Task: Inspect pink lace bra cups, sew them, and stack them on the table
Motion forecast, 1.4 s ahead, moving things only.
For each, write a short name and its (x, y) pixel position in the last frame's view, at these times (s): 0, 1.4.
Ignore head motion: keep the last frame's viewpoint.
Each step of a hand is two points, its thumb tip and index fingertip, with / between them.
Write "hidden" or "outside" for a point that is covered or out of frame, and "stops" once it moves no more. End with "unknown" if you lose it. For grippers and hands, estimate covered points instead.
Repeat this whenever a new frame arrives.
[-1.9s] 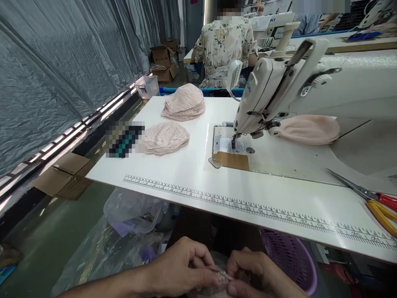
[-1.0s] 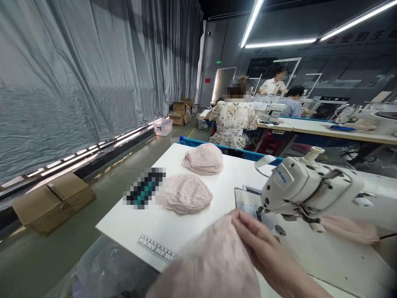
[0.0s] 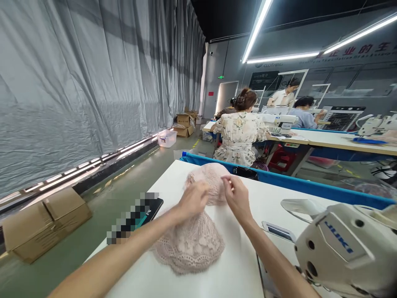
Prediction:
left hand: (208, 199)/(215, 194) (199, 256)/(202, 261)
right hand: (221, 179)/(222, 178) (218, 261)/(211, 255)

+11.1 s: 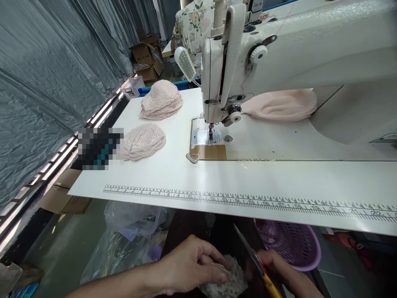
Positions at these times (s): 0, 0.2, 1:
pink lace piece: (225, 280) (219, 291) (219, 294)
left hand: (230, 280)/(230, 272) (233, 291)/(234, 275) (227, 290)/(217, 293)

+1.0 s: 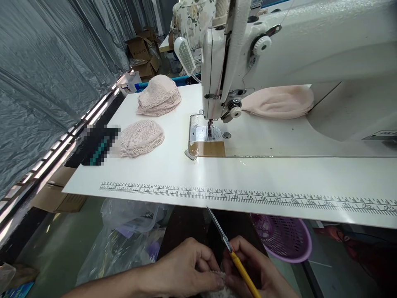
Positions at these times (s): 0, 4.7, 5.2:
pink lace piece: (217, 287) hidden (188, 148)
pink lace piece: hidden (248, 142) (267, 147)
right hand: (219, 281)/(230, 266) (260, 104)/(257, 102) (272, 107)/(275, 108)

